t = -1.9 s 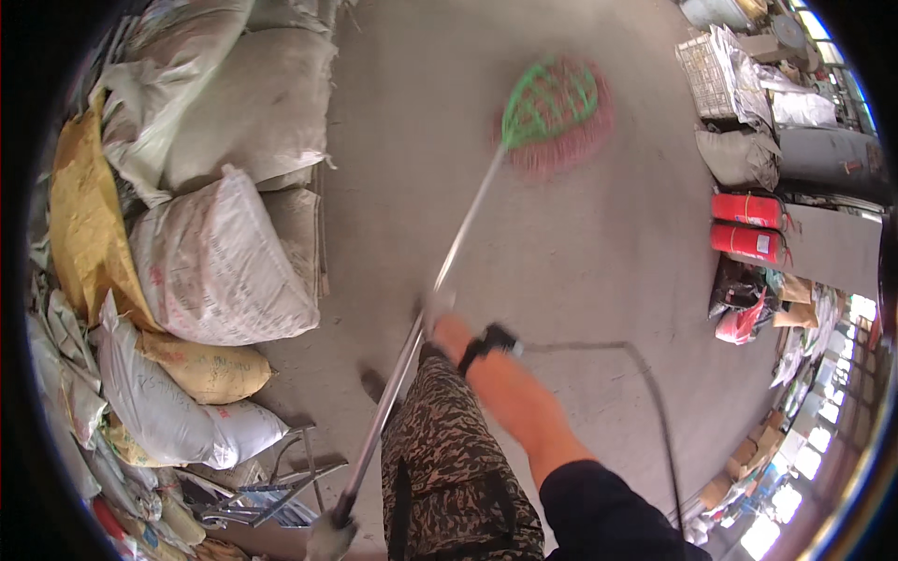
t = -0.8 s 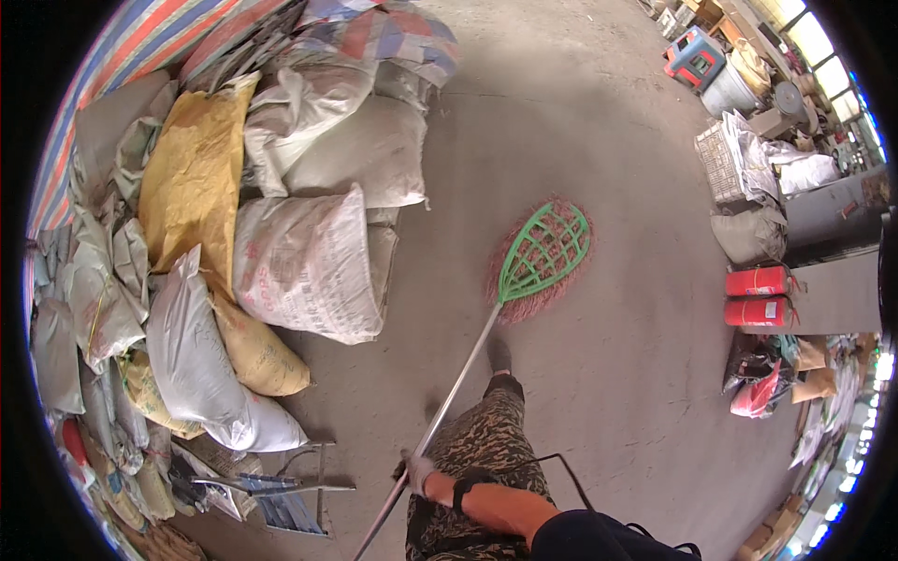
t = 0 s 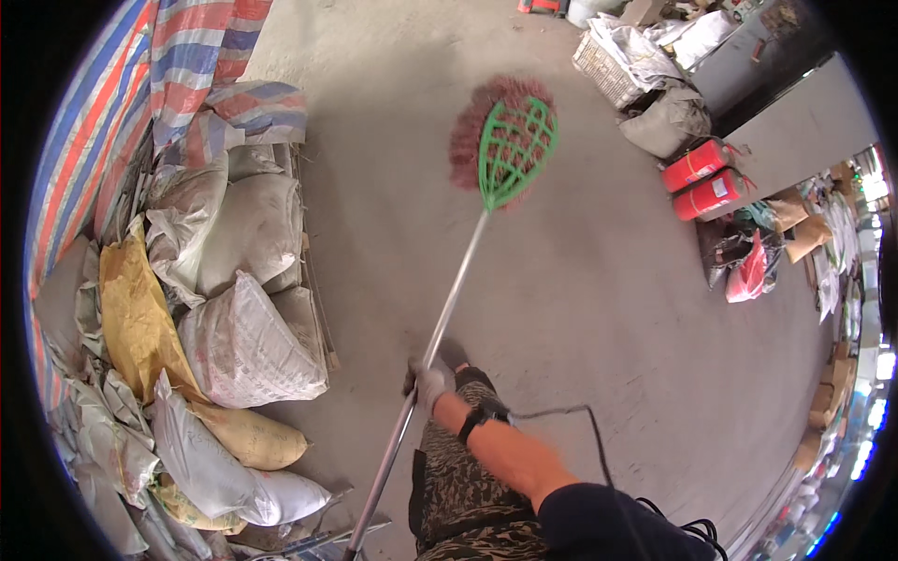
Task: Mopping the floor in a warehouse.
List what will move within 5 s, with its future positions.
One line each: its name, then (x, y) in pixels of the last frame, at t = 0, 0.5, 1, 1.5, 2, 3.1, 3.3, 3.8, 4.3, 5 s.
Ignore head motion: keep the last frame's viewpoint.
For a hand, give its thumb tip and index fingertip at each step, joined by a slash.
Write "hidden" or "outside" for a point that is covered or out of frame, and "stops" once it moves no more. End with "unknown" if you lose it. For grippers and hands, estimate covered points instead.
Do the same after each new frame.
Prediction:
long-handled mop with green frame and red strands: (463, 266) (558, 380) (569, 369) (493, 239) (417, 79) (591, 175) (580, 173) (471, 87) (523, 92) (636, 133)
left hand: outside (278, 492)/(277, 485) (332, 258)/(341, 253) (267, 135)/(270, 131) (202, 165)/(196, 163) (406, 86)/(406, 82) (405, 90)/(401, 84) (263, 136)/(257, 134) (239, 124)/(233, 122) (493, 37)/(496, 35)
right hand: (414, 358)/(417, 371) (487, 377)/(489, 385) (526, 368)/(518, 369) (426, 240)/(416, 238) (342, 119)/(339, 125) (541, 200)/(536, 200) (528, 201)/(526, 200) (407, 125)/(405, 130) (420, 108)/(415, 112) (583, 154)/(586, 156)

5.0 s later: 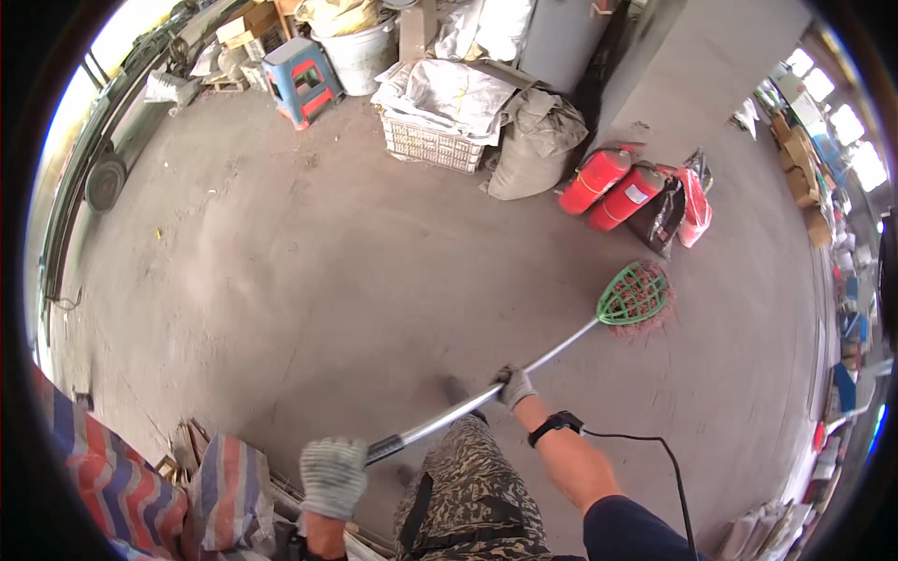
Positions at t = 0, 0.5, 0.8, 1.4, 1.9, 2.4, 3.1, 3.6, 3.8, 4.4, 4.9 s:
long-handled mop with green frame and red strands: (551, 353) (343, 330) (340, 339) (337, 286) (317, 210) (343, 180) (317, 182) (292, 168) (286, 155) (411, 216) (295, 219)
left hand: (356, 468)/(355, 463) outside outside (429, 550)/(423, 558) (399, 478)/(400, 487) (448, 319)/(447, 328) (530, 293)/(526, 299) (437, 202)/(442, 213) (440, 219)/(443, 236) (690, 392)/(695, 407) (519, 223)/(536, 235)
right hand: (502, 367)/(507, 373) (334, 398)/(341, 407) (330, 434)/(340, 442) (363, 380)/(367, 380) (332, 301)/(342, 299) (378, 243)/(381, 237) (368, 236)/(373, 227) (339, 206)/(343, 203) (331, 202)/(337, 201) (466, 276)/(471, 272) (338, 242)/(342, 237)

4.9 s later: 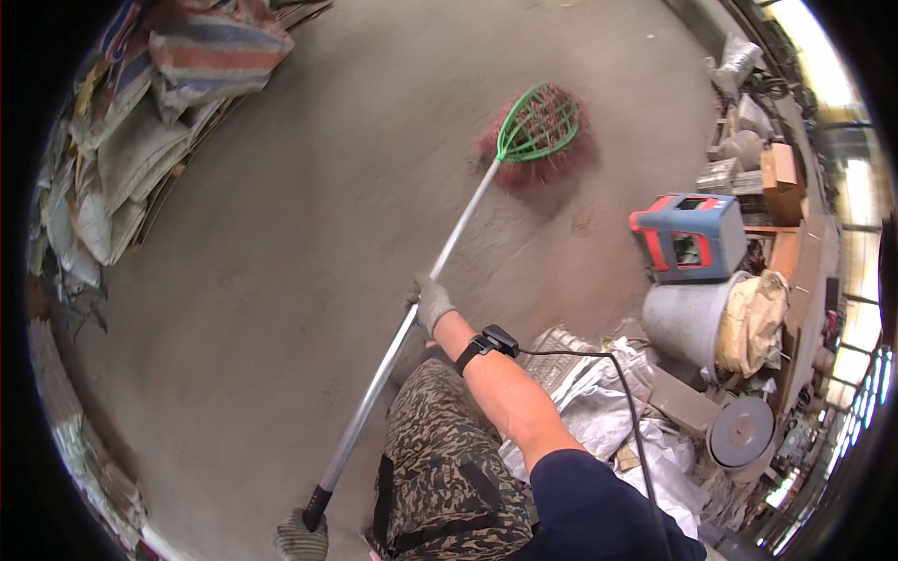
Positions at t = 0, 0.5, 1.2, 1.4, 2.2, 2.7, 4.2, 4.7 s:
long-handled mop with green frame and red strands: (460, 227) (622, 236) (744, 212) (701, 149) (439, 284) (462, 334) (521, 290) (612, 184)
left hand: (321, 520)/(307, 525) (234, 468)/(221, 468) outside outside outside outside outside (578, 461)/(562, 460)
right hand: (421, 273)/(424, 282) (499, 273)/(495, 285) (652, 187)/(649, 202) (600, 153)/(598, 171) (465, 428)/(470, 430) (500, 469)/(505, 472) (501, 412)/(502, 417) (574, 238)/(576, 249)

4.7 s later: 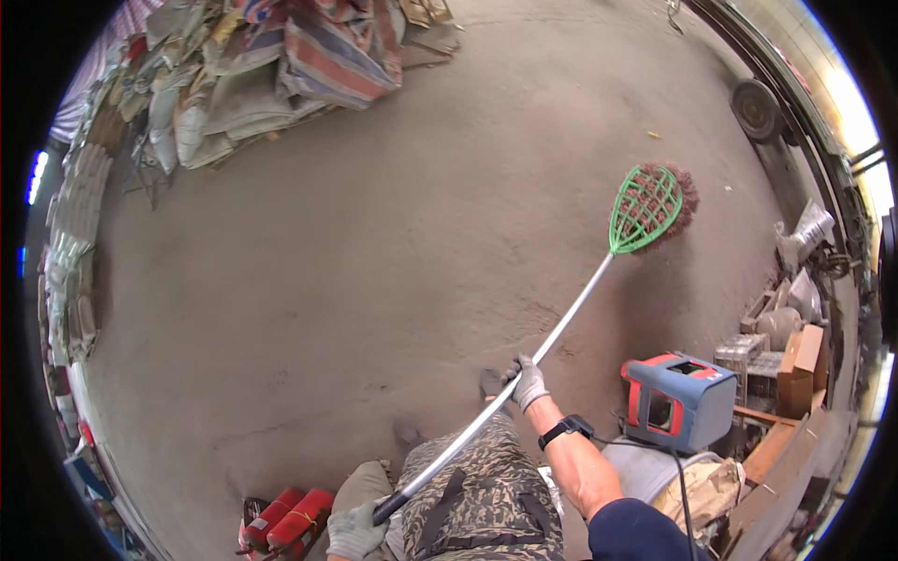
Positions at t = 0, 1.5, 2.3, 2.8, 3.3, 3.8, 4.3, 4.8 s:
long-handled mop with green frame and red strands: (570, 313) (487, 242) (369, 234) (305, 231) (467, 105) (467, 112) (471, 86) (482, 113)
left hand: (394, 517)/(384, 509) (362, 499)/(349, 493) (280, 541)/(269, 532) (229, 530)/(223, 525) (336, 249)/(330, 248) (247, 288)/(248, 295) (309, 170)/(307, 167) (218, 186)/(217, 187)
right hand: (526, 351)/(523, 361) (456, 320)/(459, 326) (342, 349)/(345, 356) (287, 320)/(291, 329) (447, 156)/(447, 162) (380, 187)/(379, 190) (435, 128)/(428, 132) (383, 146)/(380, 148)

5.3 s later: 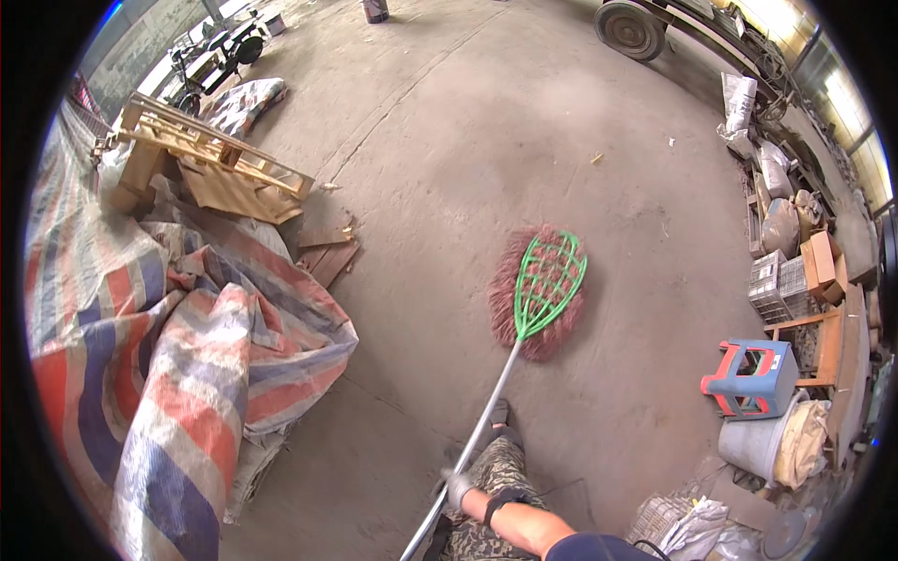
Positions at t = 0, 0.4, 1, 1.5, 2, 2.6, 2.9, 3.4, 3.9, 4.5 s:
long-handled mop with green frame and red strands: (502, 379) (561, 305) (559, 437) (553, 423) (586, 234) (614, 320) (625, 323) (654, 209) (666, 263) (691, 248)
left hand: outside (420, 527)/(410, 517) (266, 499)/(260, 488) (266, 454)/(255, 440) (434, 412)/(416, 405) (308, 328)/(301, 319) (365, 295)/(358, 288) (567, 309)/(553, 303) (445, 318)/(433, 310) (604, 276)/(604, 271)
right hand: (446, 470)/(442, 478) (510, 370)/(509, 382) (472, 442)/(465, 452) (470, 428)/(467, 434) (541, 268)/(536, 278) (508, 324)/(507, 330) (538, 326)/(541, 335) (595, 248)/(592, 251) (577, 292)/(577, 295) (634, 279)/(641, 282)

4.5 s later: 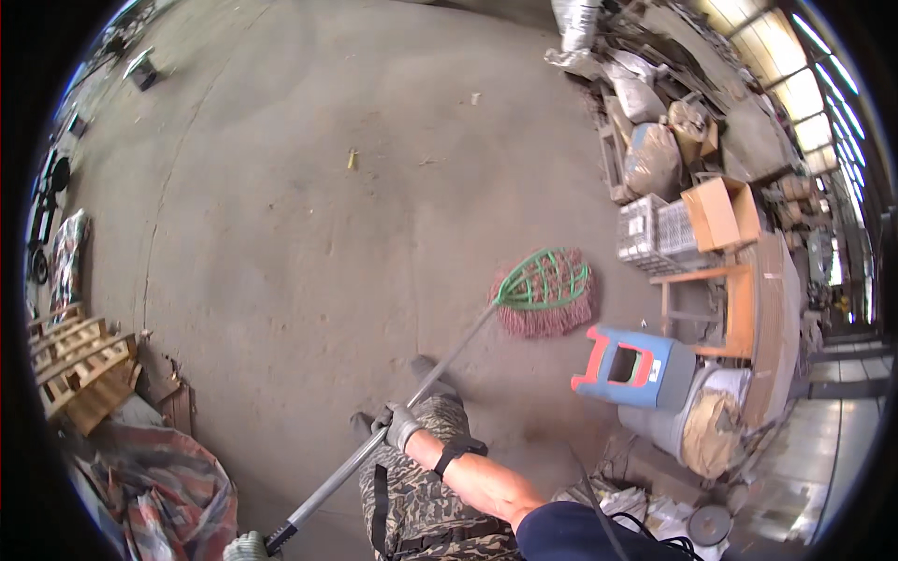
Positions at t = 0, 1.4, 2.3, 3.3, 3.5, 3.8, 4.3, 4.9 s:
long-handled mop with green frame and red strands: (453, 353) (314, 460) (284, 284) (190, 383) (190, 340) (185, 256) (165, 247) (126, 322)
left hand: (274, 545)/(269, 547) outside (348, 524)/(346, 530) outside outside (183, 473)/(186, 479) (191, 501)/(194, 508) (183, 504)/(196, 515)
right hand: (391, 403)/(396, 411) (417, 515)/(424, 514) (327, 303)/(330, 305) (251, 469)/(256, 469) (235, 426)/(239, 425) (222, 305)/(222, 308) (196, 326)/(195, 327) (157, 383)/(159, 384)

